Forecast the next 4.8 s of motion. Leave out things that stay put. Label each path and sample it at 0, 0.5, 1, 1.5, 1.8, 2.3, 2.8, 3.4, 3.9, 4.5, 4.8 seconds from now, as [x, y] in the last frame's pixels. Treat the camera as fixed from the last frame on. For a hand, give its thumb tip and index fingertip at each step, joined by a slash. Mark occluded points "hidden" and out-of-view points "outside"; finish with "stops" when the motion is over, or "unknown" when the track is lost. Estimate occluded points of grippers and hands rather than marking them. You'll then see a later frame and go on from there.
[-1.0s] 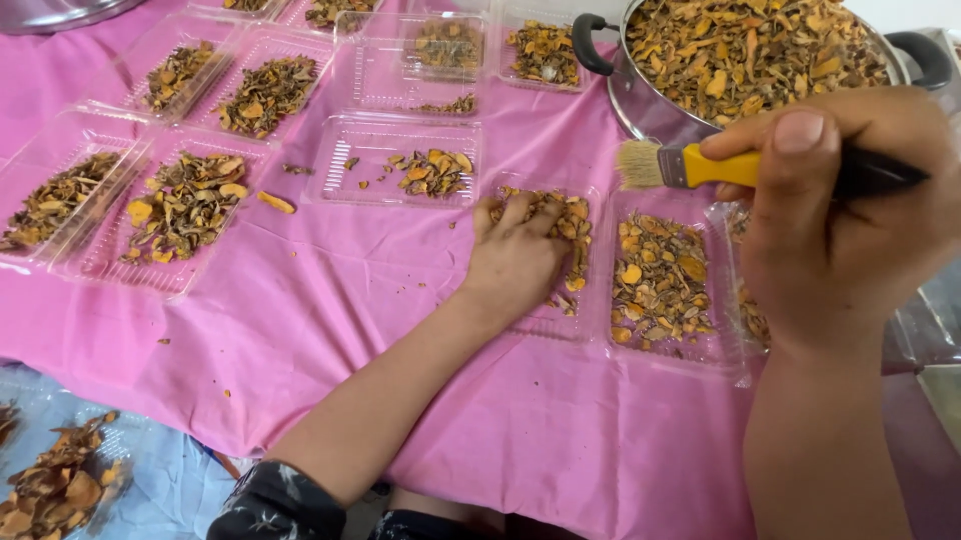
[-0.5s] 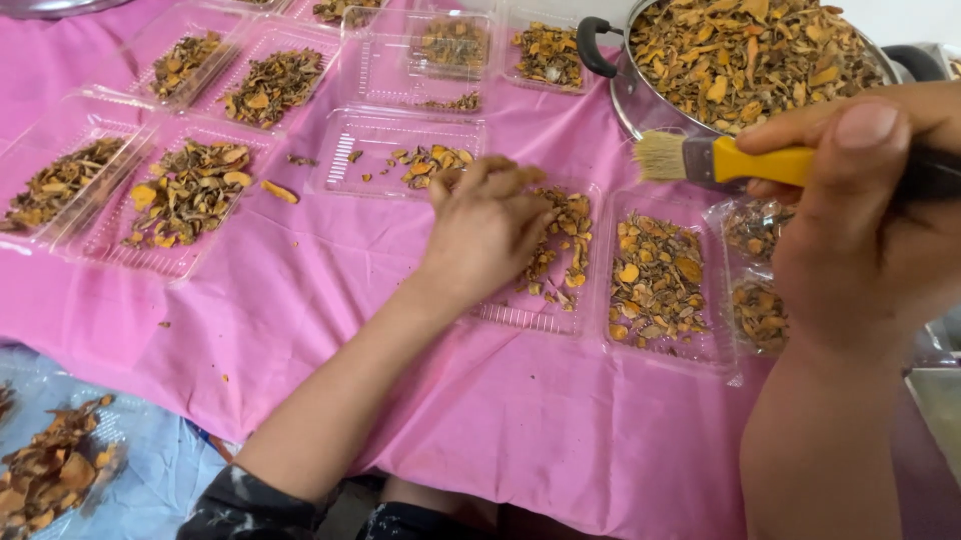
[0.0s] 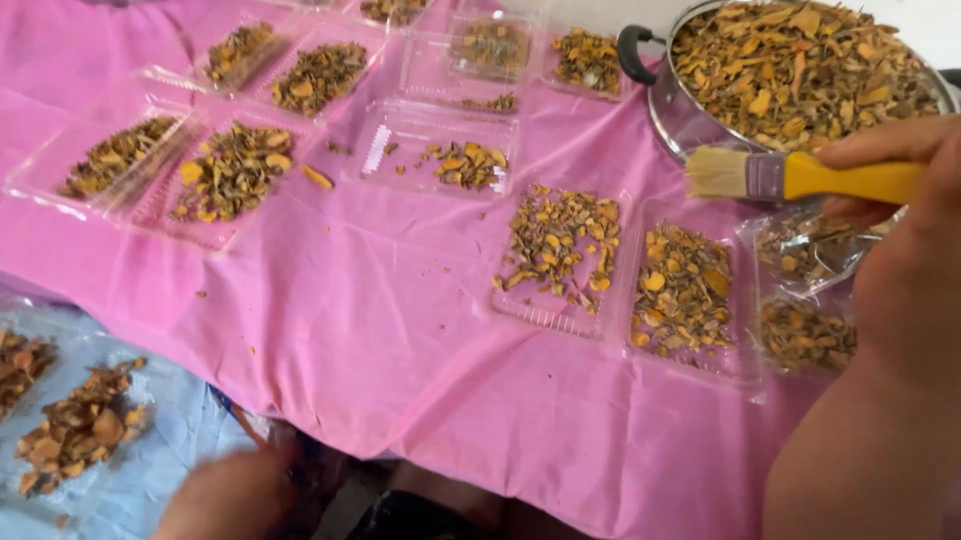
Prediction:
yellow and black paintbrush: [848, 179] [864, 191] [854, 193] [658, 177] [665, 180] [597, 206] [649, 238] [653, 257] [689, 248] [672, 257] [662, 247]
left hand: [295, 486]/[295, 458] [511, 289]/[525, 264] [561, 266]/[575, 251] [564, 202]/[574, 178] [561, 201]/[571, 178] [549, 201]/[562, 178] [556, 203]/[569, 182] [545, 185]/[561, 175] [557, 246]/[555, 213] [528, 240]/[541, 243] [565, 208]/[585, 191]
right hand: outside/[847, 155] outside/[869, 160] outside/[860, 167] [694, 159]/[666, 156] [695, 154]/[667, 165] [622, 185]/[622, 184] [676, 237]/[665, 221] [686, 262]/[673, 245] [713, 263]/[708, 248] [689, 267]/[684, 250] [697, 288]/[689, 264]

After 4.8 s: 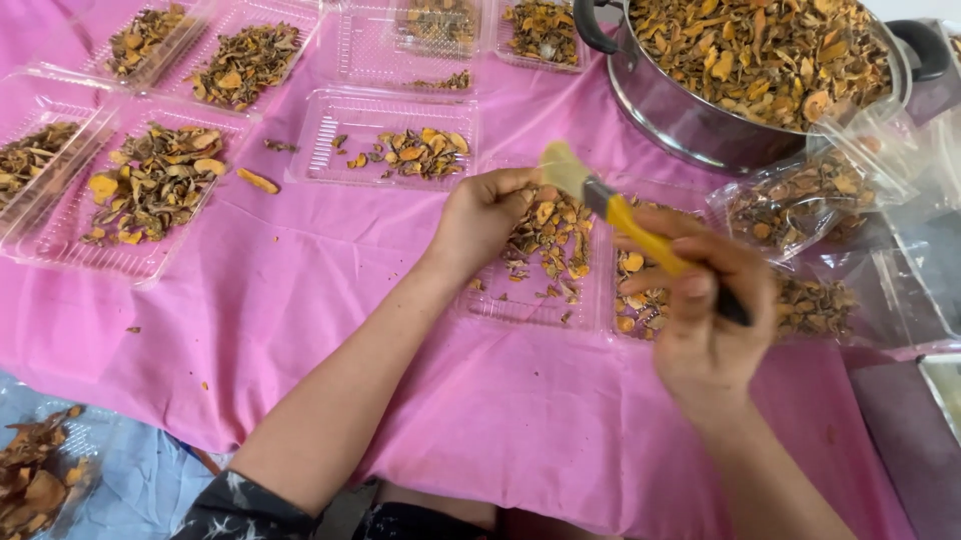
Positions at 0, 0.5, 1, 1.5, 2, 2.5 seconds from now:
yellow and black paintbrush: [638, 233] [587, 266] [604, 259] [615, 250] [605, 250] [577, 270]
small dried root chip: [538, 183] [507, 150] hidden hidden hidden hidden
small dried root chip: hidden hidden hidden hidden [522, 195] [492, 150]
left hand: [529, 195]/[548, 175] [499, 164]/[520, 142] [539, 262]/[526, 206] [535, 218]/[527, 221] [527, 201]/[538, 192] [485, 150]/[502, 149]
right hand: [680, 275]/[667, 248] [614, 275]/[607, 269] [629, 274]/[621, 267] [634, 284]/[626, 271] [623, 305]/[612, 279] [584, 308]/[585, 282]

